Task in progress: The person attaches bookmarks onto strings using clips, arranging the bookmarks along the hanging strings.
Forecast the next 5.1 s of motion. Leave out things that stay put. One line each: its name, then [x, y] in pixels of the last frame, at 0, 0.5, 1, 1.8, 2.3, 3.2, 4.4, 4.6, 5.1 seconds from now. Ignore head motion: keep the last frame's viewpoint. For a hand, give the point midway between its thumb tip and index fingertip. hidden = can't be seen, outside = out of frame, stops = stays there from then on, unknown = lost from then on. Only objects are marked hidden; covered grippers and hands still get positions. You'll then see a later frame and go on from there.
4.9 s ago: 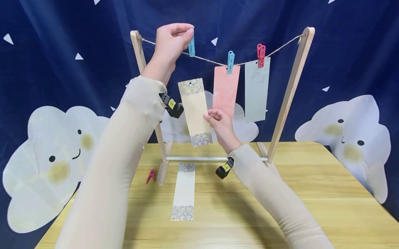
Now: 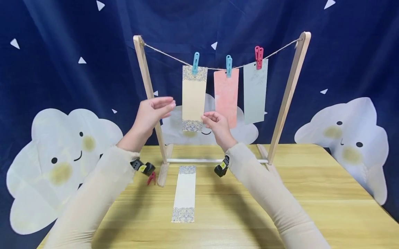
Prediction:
white bookmark with patterned ends: [185, 192] [185, 192] [185, 192] [185, 192] [185, 192] [184, 192] [184, 193] [187, 191] [192, 186]
red clothespin: [152, 178] [152, 178] [152, 178] [152, 177] [153, 178] [153, 174] [145, 166] [145, 162] [154, 150]

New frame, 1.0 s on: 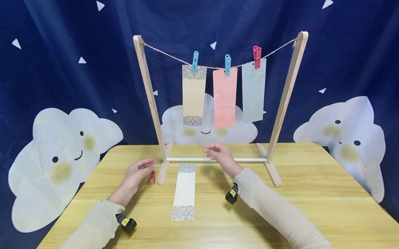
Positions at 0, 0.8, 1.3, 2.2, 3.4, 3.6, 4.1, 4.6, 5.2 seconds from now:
white bookmark with patterned ends: [185, 191] [185, 191] [185, 191] [184, 191] [184, 191] [187, 190] [192, 184] [188, 160] [180, 137]
red clothespin: [152, 177] [152, 176] [153, 177] [153, 173] [145, 165] [145, 161] [154, 149] [160, 125] [165, 89]
left hand: [151, 163] [151, 177] [152, 179] [149, 176] [144, 160] [144, 157] [153, 143] [160, 117] [164, 79]
right hand: [203, 150] [195, 180] [194, 180] [189, 184] [188, 188] [191, 184] [195, 178] [195, 158] [189, 137]

